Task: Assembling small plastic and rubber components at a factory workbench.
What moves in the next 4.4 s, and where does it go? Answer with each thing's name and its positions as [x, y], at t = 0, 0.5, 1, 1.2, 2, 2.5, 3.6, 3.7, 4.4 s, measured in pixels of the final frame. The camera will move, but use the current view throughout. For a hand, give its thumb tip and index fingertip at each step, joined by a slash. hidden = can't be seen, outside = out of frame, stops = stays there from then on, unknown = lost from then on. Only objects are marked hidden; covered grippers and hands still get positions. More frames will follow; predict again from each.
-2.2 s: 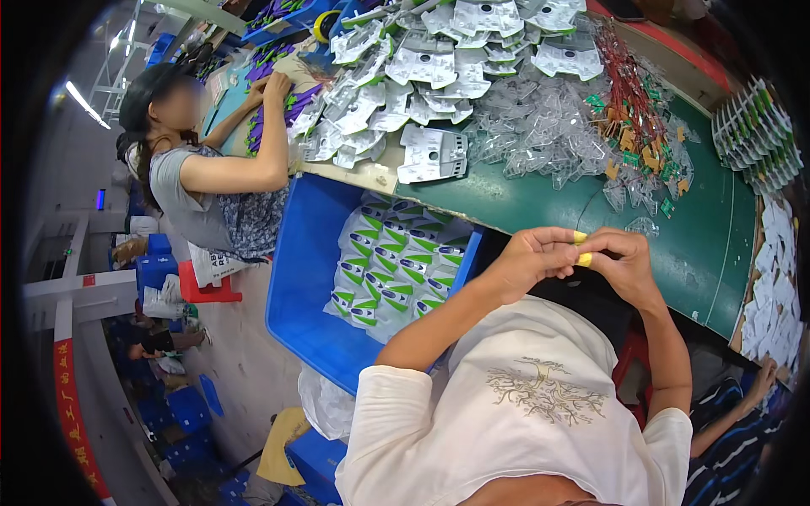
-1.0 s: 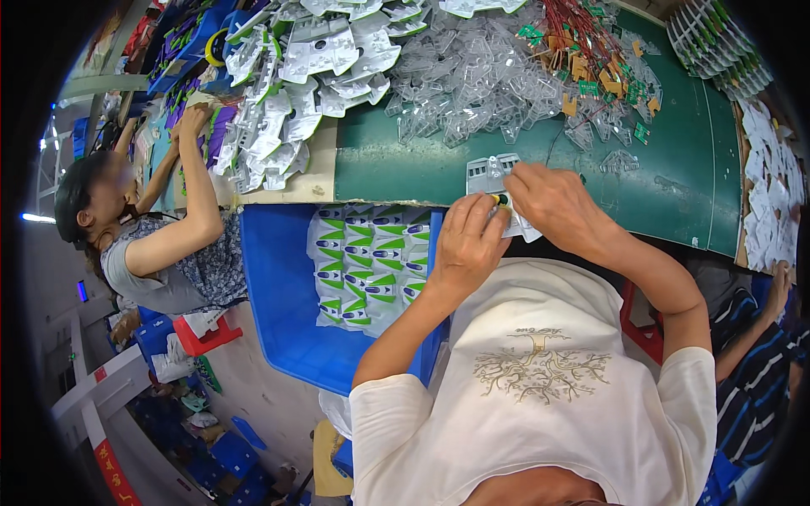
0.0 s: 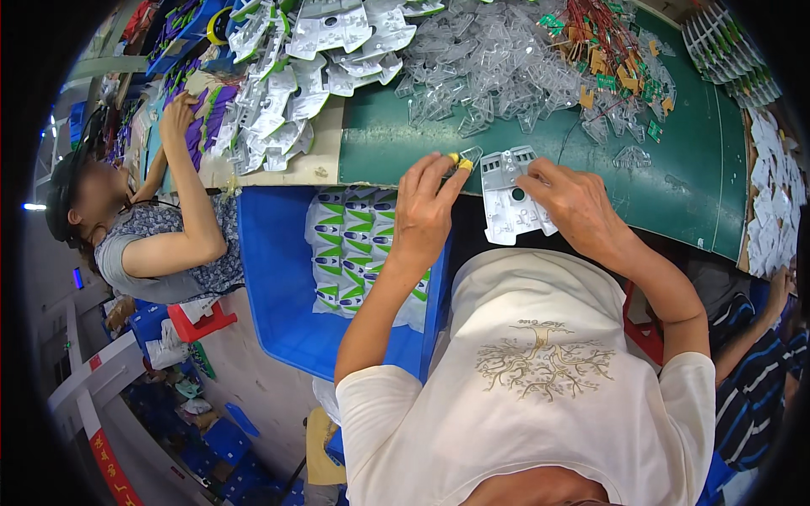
white plastic shell: [514, 195] [519, 202] [519, 201] [521, 202] [528, 203] [702, 157] stops
small circuit board with wires: hidden hidden hidden hidden [523, 215] [695, 163] stops
clear plastic piece: [468, 158] [512, 162] [514, 165] [520, 165] [523, 167] [698, 134] stops
left hand: [450, 189]/[462, 165] [495, 202]/[505, 182] [504, 197]/[508, 170] [505, 193]/[508, 148] [503, 195]/[514, 147] [638, 443]/[688, 295] [551, 267]/[577, 61] [499, 212]/[531, 75] [569, 177]/[565, 149]
right hand: [549, 199]/[532, 185] [542, 196]/[528, 183] [539, 205]/[542, 182] [542, 216]/[544, 189] [579, 214]/[577, 200] [689, 207]/[694, 200] [645, 137]/[645, 116] [640, 132]/[637, 111] [613, 182]/[613, 169]

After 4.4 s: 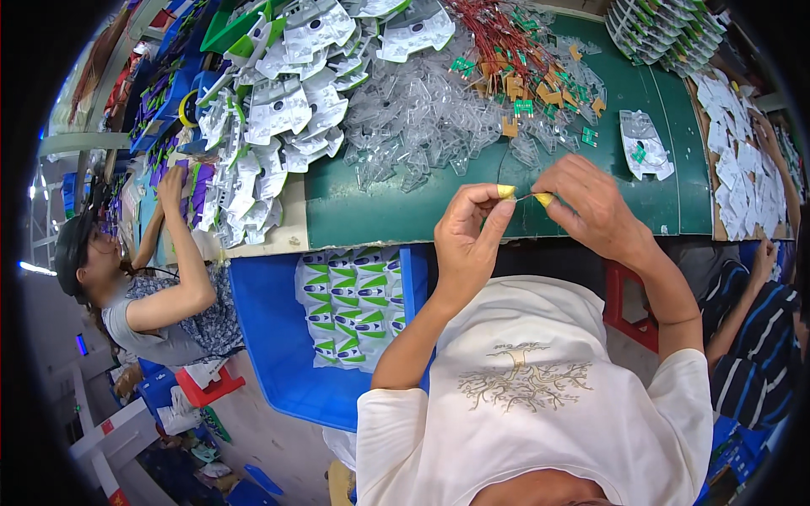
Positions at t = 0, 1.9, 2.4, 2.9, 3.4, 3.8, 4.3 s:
small circuit board with wires: [525, 196] [499, 212] hidden hidden hidden hidden [510, 262]
clear plastic piece: hidden hidden hidden [416, 183] [460, 198] [464, 197] [468, 197]
left hand: [503, 207]/[496, 181] [455, 269]/[461, 258] [474, 263]/[459, 242] [420, 212]/[413, 195] [454, 235]/[461, 215] [461, 227]/[453, 198] [461, 227]/[469, 178]
right hand: [547, 200]/[542, 188] [514, 213]/[507, 202] [486, 223]/[482, 216] [500, 223]/[485, 214] [493, 220]/[485, 211] [499, 233]/[492, 210] [515, 232]/[495, 225]

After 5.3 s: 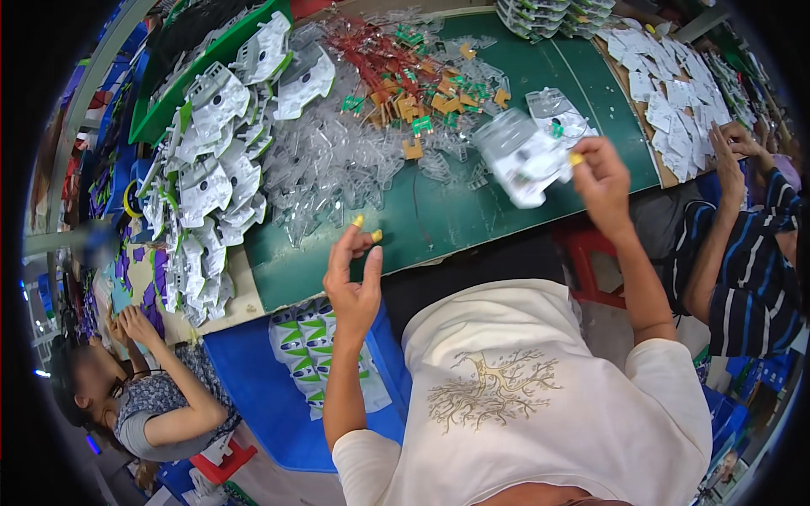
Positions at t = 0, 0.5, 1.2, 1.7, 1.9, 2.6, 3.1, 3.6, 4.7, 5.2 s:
white plastic shell: [525, 157] [563, 114] stops
white plastic shell: hidden hidden hidden hidden hidden hidden hidden [153, 151] [380, 258] [388, 257]
small circuit board with wires: hidden hidden hidden [474, 180] [446, 193] [426, 215] [412, 191] [436, 199] hidden hidden
clear plastic piece: [502, 133] [550, 96] stops
clear plastic piece: hidden hidden hidden hidden hidden hidden hidden hidden [302, 213] [336, 244]
left hand: [376, 252]/[359, 226] [403, 244]/[397, 227] [408, 245]/[404, 232] [401, 227]/[392, 206] [406, 210]/[393, 181] [425, 221]/[408, 200] [339, 184]/[328, 165] [176, 125]/[174, 114] [310, 221]/[293, 205] [347, 274]/[346, 252]
right hand: [572, 162]/[572, 151] [580, 131]/[583, 115] [471, 128]/[470, 120] [484, 170]/[485, 163] [492, 201]/[489, 190] [441, 219]/[435, 212] [421, 196]/[417, 192] [448, 204]/[445, 201] [414, 239]/[392, 237] [422, 238]/[404, 236]

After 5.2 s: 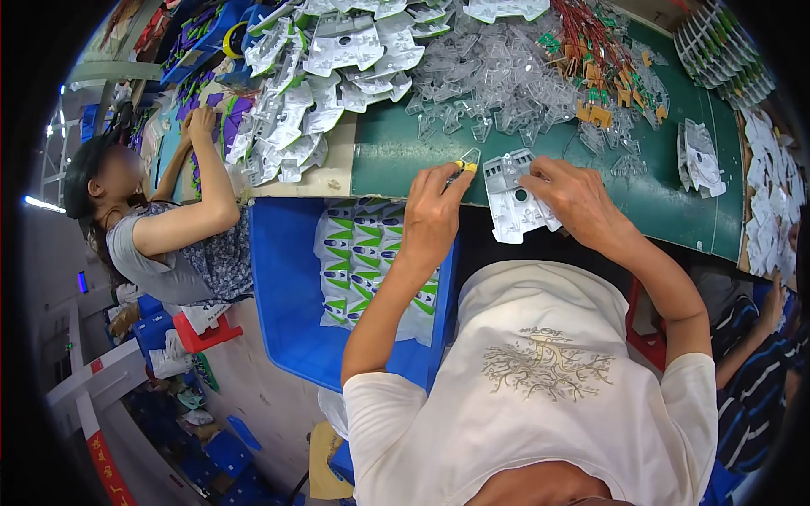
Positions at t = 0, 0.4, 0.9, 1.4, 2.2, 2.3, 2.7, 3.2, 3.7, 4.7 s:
white plastic shell: [518, 196] [521, 203] [523, 200] [524, 202] [530, 205] [532, 202] [553, 189] [698, 156] [711, 157] [711, 157]
small circuit board with wires: hidden hidden hidden hidden [539, 218] [543, 212] [565, 206] [699, 163] hidden hidden
clear plastic piece: [468, 159] [515, 165] [520, 165] [520, 165] [527, 173] [525, 170] [540, 159] [693, 129] [706, 135] [706, 135]
left hand: [456, 194]/[467, 173] [497, 200]/[511, 181] [507, 197]/[509, 172] [508, 200]/[528, 152] [506, 198]/[511, 150] [521, 205]/[509, 153] [544, 227]/[537, 185] [562, 223]/[563, 186] [529, 225]/[528, 204] [543, 212]/[540, 192]
right hand: [548, 195]/[533, 185] [545, 195]/[534, 184] [547, 209]/[545, 185] [565, 213]/[549, 197] [567, 208]/[569, 191] [567, 204]/[566, 190] [589, 205]/[593, 192] [720, 186]/[724, 179] [590, 214]/[590, 204] [579, 216]/[572, 199]

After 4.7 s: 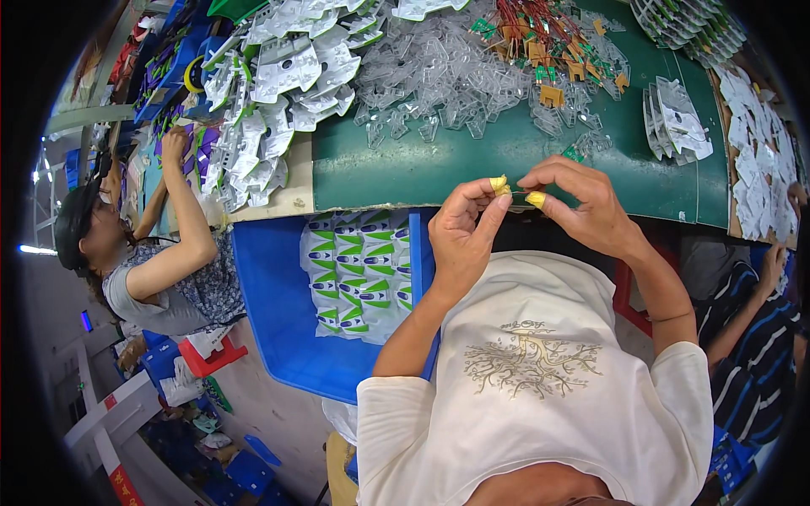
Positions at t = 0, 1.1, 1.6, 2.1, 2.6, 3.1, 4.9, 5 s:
white plastic shell: hidden [192, 187] [213, 159] [450, 191] [480, 193] [479, 198] [494, 201] [493, 202]
small circuit board with wires: [519, 192] [480, 157] [485, 169] [514, 174] [562, 162] hidden [483, 220] [486, 219]
clear plastic piece: hidden hidden hidden hidden hidden [424, 138] [482, 164] [482, 165]
left hand: [502, 202]/[496, 182] [354, 158]/[324, 137] [215, 172]/[209, 164] [480, 233]/[488, 214] [484, 221]/[476, 197] [419, 175]/[424, 155] [480, 196]/[485, 148] [479, 196]/[484, 148]
right hand: [540, 201]/[529, 184] [505, 151]/[499, 148] [510, 166]/[508, 164] [537, 179]/[534, 172] [506, 196]/[508, 190] [516, 197]/[497, 183] [533, 218]/[518, 206] [529, 222]/[515, 212]

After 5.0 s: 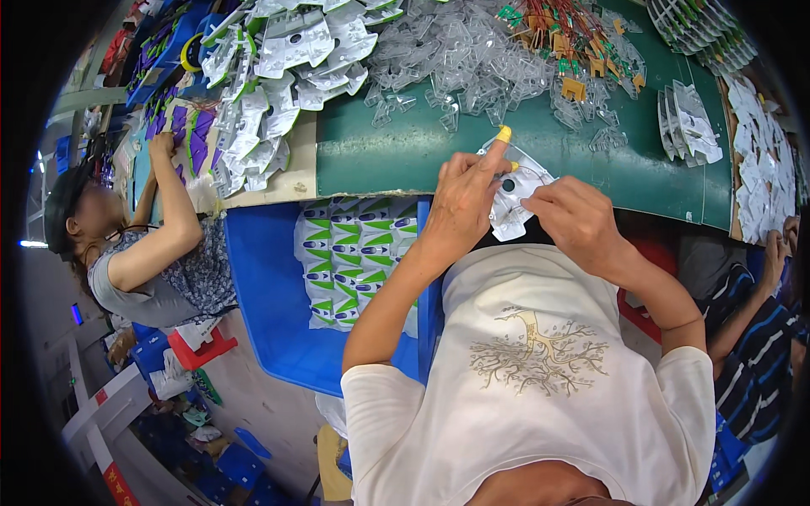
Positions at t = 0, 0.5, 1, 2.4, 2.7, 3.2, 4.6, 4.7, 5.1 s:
white plastic shell: [513, 192] [522, 188] [694, 117] [705, 118] stops
small circuit board with wires: [508, 209] [521, 203] [687, 120] [708, 124] [708, 124] hidden hidden hidden hidden
small circuit board with wires: hidden hidden hidden [576, 101] [564, 149] [543, 164] [554, 175] [560, 172] [582, 159]
clear plastic piece: [506, 153] [522, 151] [685, 91] [706, 97] [706, 97] hidden hidden hidden hidden
left hand: [493, 186]/[503, 136] [478, 176]/[486, 139] [502, 175]/[501, 150] [540, 145]/[535, 119] [553, 151]/[545, 129] [545, 173]/[535, 153] [474, 227]/[481, 211] [473, 226]/[482, 210] [402, 136]/[393, 121]
right hand: [545, 215]/[533, 204] [568, 190]/[569, 174] [719, 145]/[723, 138] [593, 109]/[591, 96] [582, 155]/[580, 135] [560, 173]/[552, 165] [544, 178]/[538, 168] [526, 180]/[520, 170] [523, 187]/[506, 176]

